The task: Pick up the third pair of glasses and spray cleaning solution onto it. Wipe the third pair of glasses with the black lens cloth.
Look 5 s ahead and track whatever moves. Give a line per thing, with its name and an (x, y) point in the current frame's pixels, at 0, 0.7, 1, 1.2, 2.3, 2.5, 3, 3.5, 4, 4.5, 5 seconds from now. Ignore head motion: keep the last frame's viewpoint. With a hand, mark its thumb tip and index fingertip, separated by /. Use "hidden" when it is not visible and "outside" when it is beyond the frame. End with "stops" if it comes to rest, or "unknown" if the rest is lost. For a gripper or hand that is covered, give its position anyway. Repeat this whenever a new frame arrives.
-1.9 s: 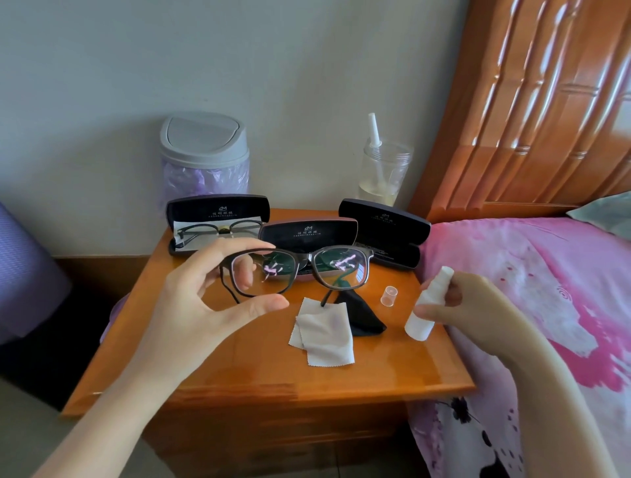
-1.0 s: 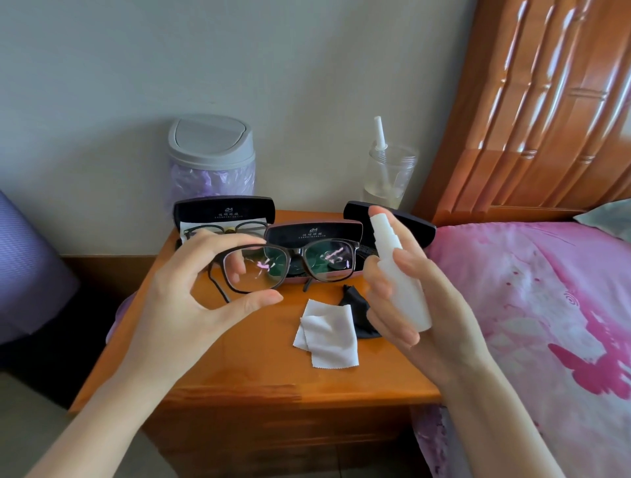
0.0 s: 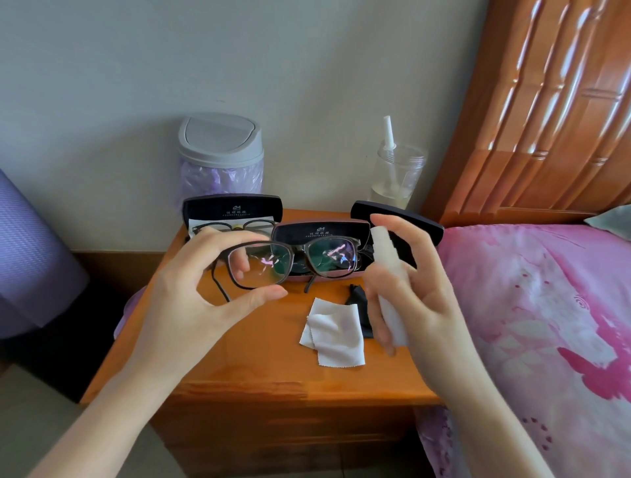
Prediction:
black-framed glasses: (299, 254) (301, 257) (300, 258) (300, 258) (295, 271) (297, 270) (298, 269) (306, 263) (291, 255) (278, 256) (273, 258)
white spray bottle: (391, 286) (381, 283) (384, 283) (390, 281) (320, 305) (319, 306) (323, 306) (399, 272) (431, 315) stops
left hand: (280, 289)/(265, 236) (282, 293)/(268, 238) (282, 295)/(268, 238) (281, 295)/(266, 237) (298, 300)/(283, 244) (297, 300)/(281, 245) (293, 298)/(275, 243) (291, 297)/(275, 244) (274, 290)/(255, 237) (259, 291)/(242, 237) (256, 294)/(237, 237)
right hand: (367, 268)/(367, 216) (356, 280)/(357, 240) (365, 280)/(362, 238) (371, 278)/(367, 239) (306, 299)/(297, 245) (311, 296)/(303, 248) (319, 298)/(309, 249) (383, 264)/(401, 216) (423, 302)/(434, 261) (374, 288)/(358, 275) (385, 285)/(381, 297)

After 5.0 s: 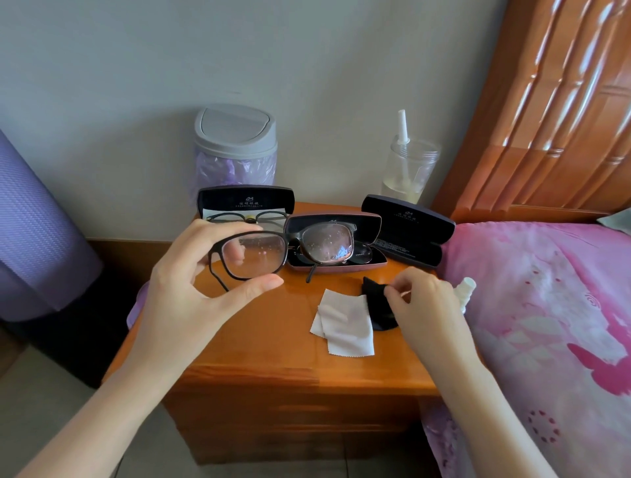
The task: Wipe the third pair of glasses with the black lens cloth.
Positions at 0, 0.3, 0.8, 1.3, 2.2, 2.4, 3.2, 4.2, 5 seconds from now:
black-framed glasses: (293, 244) (293, 244) (297, 250) (299, 257) (299, 262) (293, 263) (292, 272) (292, 289) (296, 288)
black lens cloth: (379, 305) (379, 274) (340, 293) (331, 275) (327, 275) (317, 273) (300, 254) (295, 257) (293, 258)
left hand: (277, 279)/(258, 224) (277, 279)/(257, 226) (285, 285)/(261, 238) (295, 295)/(268, 251) (240, 242)/(287, 231) (262, 276)/(276, 256) (260, 242)/(293, 257) (302, 281)/(310, 257) (299, 279)/(309, 256)
right hand: (396, 277)/(392, 289) (410, 257)/(394, 259) (390, 256)/(360, 246) (348, 242)/(340, 231) (336, 243)/(316, 235) (328, 239)/(303, 231) (326, 240)/(310, 220) (305, 215)/(303, 225) (301, 218)/(301, 235)

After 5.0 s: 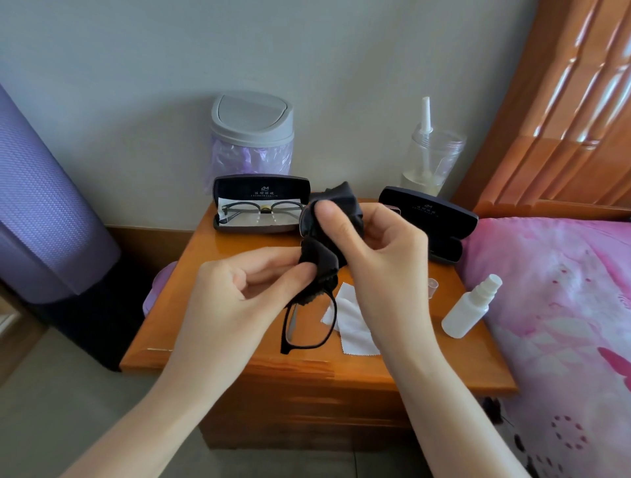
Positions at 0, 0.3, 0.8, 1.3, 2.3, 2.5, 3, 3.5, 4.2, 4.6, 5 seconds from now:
black-framed glasses: (315, 279) (312, 274) (317, 281) (311, 275) (314, 271) (318, 275) (318, 280) (320, 281) (316, 269) (320, 277) (334, 265)
black lens cloth: (327, 244) (334, 245) (329, 246) (320, 237) (324, 247) (327, 249) (321, 246) (332, 240) (336, 257) (338, 256) (347, 242)
left hand: (319, 270)/(330, 247) (318, 269)/(326, 244) (324, 274)/(337, 248) (302, 256)/(314, 234) (307, 260)/(313, 237) (317, 271)/(324, 250) (317, 269)/(324, 249) (319, 271)/(328, 254) (300, 255)/(308, 238) (310, 264)/(323, 256) (266, 231)/(277, 224)
right hand: (322, 207)/(321, 225) (345, 213)/(325, 232) (325, 210)/(327, 238) (313, 253)/(316, 214) (325, 256)/(315, 224) (319, 263)/(319, 237) (320, 241)/(306, 217) (317, 239)/(316, 236) (366, 234)/(328, 232) (346, 248)/(324, 235) (360, 238)/(347, 219)

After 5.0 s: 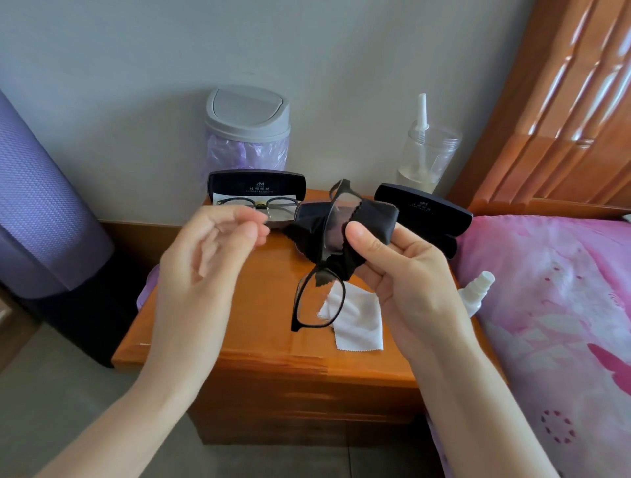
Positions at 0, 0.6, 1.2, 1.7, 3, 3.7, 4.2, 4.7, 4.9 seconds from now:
black-framed glasses: (327, 260) (312, 256) (288, 237) (284, 224) (304, 228) (312, 231) (291, 230) (308, 236) (306, 237)
black lens cloth: (340, 238) (333, 239) (324, 254) (295, 279) (312, 260) (302, 280) (308, 276) (318, 286) (314, 286)
left hand: (259, 226)/(270, 219) (302, 256)/(313, 248) (273, 241)/(293, 230) (269, 241)/(290, 230) (290, 252)/(316, 237) (315, 261)/(319, 237) (282, 243)/(309, 220) (297, 258)/(317, 233) (296, 256)/(328, 239)
right hand: (354, 234)/(341, 214) (349, 232)/(335, 210) (334, 266)/(319, 222) (312, 285)/(309, 228) (329, 249)/(295, 273) (307, 275)/(290, 275) (303, 296)/(290, 268) (313, 270)/(297, 266) (322, 255)/(297, 261)

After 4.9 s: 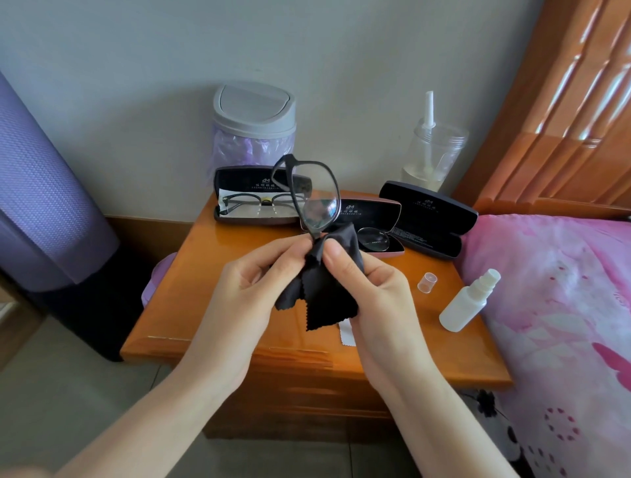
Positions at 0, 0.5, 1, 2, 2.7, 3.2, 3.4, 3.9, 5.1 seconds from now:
black-framed glasses: (315, 232) (283, 225) (308, 231) (280, 223) (317, 235) (282, 225) (284, 225) (313, 235) (312, 237)
black lens cloth: (322, 281) (304, 289) (314, 292) (308, 296) (324, 299) (305, 297) (305, 296) (326, 288) (322, 292)
left hand: (306, 250)/(337, 234) (276, 227)/(307, 211) (297, 246)/(323, 235) (268, 223)/(299, 216) (310, 249)/(335, 238) (269, 225)/(299, 221) (273, 225)/(303, 220) (308, 248)/(330, 242) (307, 247)/(330, 238)
right hand: (331, 250)/(305, 256) (300, 286)/(286, 287) (310, 268)/(291, 258) (312, 271)/(303, 309) (319, 272)/(301, 265) (296, 295)/(286, 293) (297, 297)/(284, 292) (330, 261)/(305, 262) (313, 265)/(300, 262)

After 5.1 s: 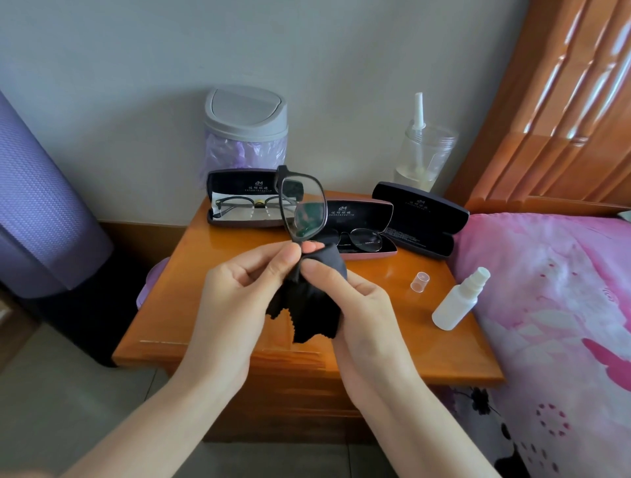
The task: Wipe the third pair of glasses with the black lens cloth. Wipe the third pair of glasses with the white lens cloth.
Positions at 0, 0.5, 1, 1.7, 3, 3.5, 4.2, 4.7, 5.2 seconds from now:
black-framed glasses: (301, 239) (286, 232) (275, 229) (272, 227) (265, 225) (277, 233) (276, 232) (287, 238) (290, 239)
black lens cloth: (312, 293) (313, 290) (295, 301) (316, 300) (289, 324) stops
white lens cloth: (337, 340) (337, 340) (337, 340) (337, 340) (349, 316) (344, 300) (340, 299) (326, 277) (333, 255)
left hand: (295, 249)/(318, 239) (272, 232)/(299, 221) (260, 232)/(279, 222) (260, 229)/(284, 222) (250, 229)/(274, 223) (265, 237)/(286, 228) (262, 236)/(280, 227) (277, 242)/(297, 234) (280, 242)/(301, 231)
right hand: (303, 266)/(290, 264) (323, 264)/(297, 271) (280, 295)/(273, 291) (318, 282)/(307, 292) (340, 304)/(353, 304) (348, 278)/(344, 279) (352, 278)/(349, 279) (357, 251)/(344, 249) (363, 228)/(346, 229)

